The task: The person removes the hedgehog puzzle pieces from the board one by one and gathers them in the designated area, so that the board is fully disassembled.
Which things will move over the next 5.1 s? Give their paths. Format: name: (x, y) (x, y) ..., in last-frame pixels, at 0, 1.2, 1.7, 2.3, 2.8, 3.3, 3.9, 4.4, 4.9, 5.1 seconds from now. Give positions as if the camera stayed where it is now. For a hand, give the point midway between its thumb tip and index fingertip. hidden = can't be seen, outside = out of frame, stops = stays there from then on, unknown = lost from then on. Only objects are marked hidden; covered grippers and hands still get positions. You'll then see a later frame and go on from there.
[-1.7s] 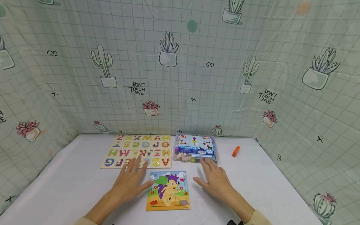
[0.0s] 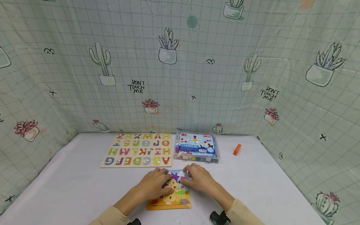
puzzle piece with pink butterfly: (179, 177) (179, 177) (179, 176) (183, 177) (195, 176) (199, 174) stops
right hand: (183, 176) (182, 173) (182, 172) (186, 170) (198, 170) (202, 169) (201, 170) (198, 170) (183, 173) (177, 176)

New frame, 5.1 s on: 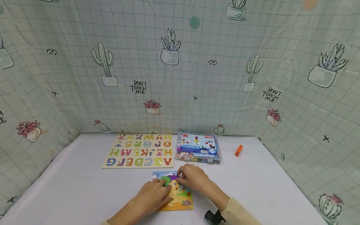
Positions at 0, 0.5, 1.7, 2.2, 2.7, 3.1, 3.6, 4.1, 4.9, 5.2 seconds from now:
puzzle piece with purple spikes: (170, 179) (168, 179) (167, 178) (168, 179) (169, 178) (178, 178) (193, 177) (201, 178) (216, 175) (218, 177)
right hand: (179, 177) (171, 177) (170, 174) (171, 173) (173, 171) (181, 171) (195, 171) (203, 172) (217, 169) (220, 171)

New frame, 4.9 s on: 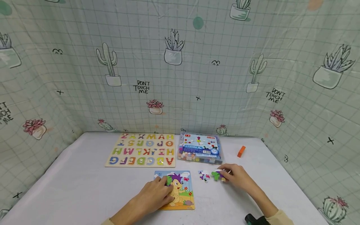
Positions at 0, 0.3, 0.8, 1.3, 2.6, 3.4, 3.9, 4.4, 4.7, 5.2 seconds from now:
left hand: (175, 193) (176, 193) (176, 193) (176, 193) (178, 200) stops
right hand: (219, 170) (222, 172) (217, 170) (218, 173) (177, 175) (168, 176) (166, 176) (167, 174) (167, 171) (162, 172)

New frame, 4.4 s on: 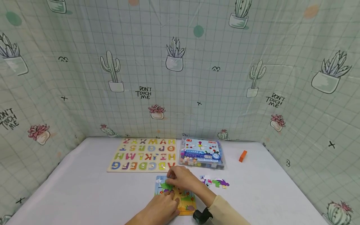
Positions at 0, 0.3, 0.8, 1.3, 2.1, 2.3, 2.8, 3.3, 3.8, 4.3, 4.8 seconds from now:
puzzle piece with sky and green treetop: (163, 182) (163, 182) (163, 182) (168, 181) (219, 177) (227, 179) (233, 181) (235, 183) stops
right hand: (169, 178) (169, 175) (164, 176) (169, 174) (220, 172) (228, 173) (234, 175) (236, 178) stops

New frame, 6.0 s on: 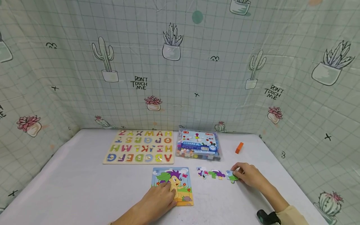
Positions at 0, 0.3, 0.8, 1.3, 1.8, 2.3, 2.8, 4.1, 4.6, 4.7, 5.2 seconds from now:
puzzle piece with hedgehog chin and red flower: (182, 185) (182, 185) (182, 185) (182, 185) (182, 185) (182, 185) (182, 185) (180, 182) (204, 180) (212, 181) (231, 190)
right hand: (233, 171) (233, 171) (233, 172) (233, 171) (231, 174) (231, 174) (230, 172) (185, 177) (208, 174) (216, 176) (233, 183)

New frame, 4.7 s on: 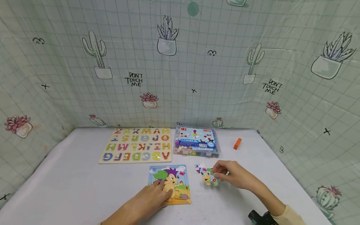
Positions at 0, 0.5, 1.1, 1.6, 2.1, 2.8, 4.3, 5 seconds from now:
puzzle piece with hedgehog chin and red flower: (210, 179) (230, 188) stops
puzzle piece with orange ground and gray rock: (182, 194) (182, 194) (182, 194) (182, 194) (182, 194) (181, 193) (234, 204) (238, 206)
right hand: (214, 173) (232, 181) (236, 181) (223, 179) (186, 189) (184, 190) (235, 198) (240, 201)

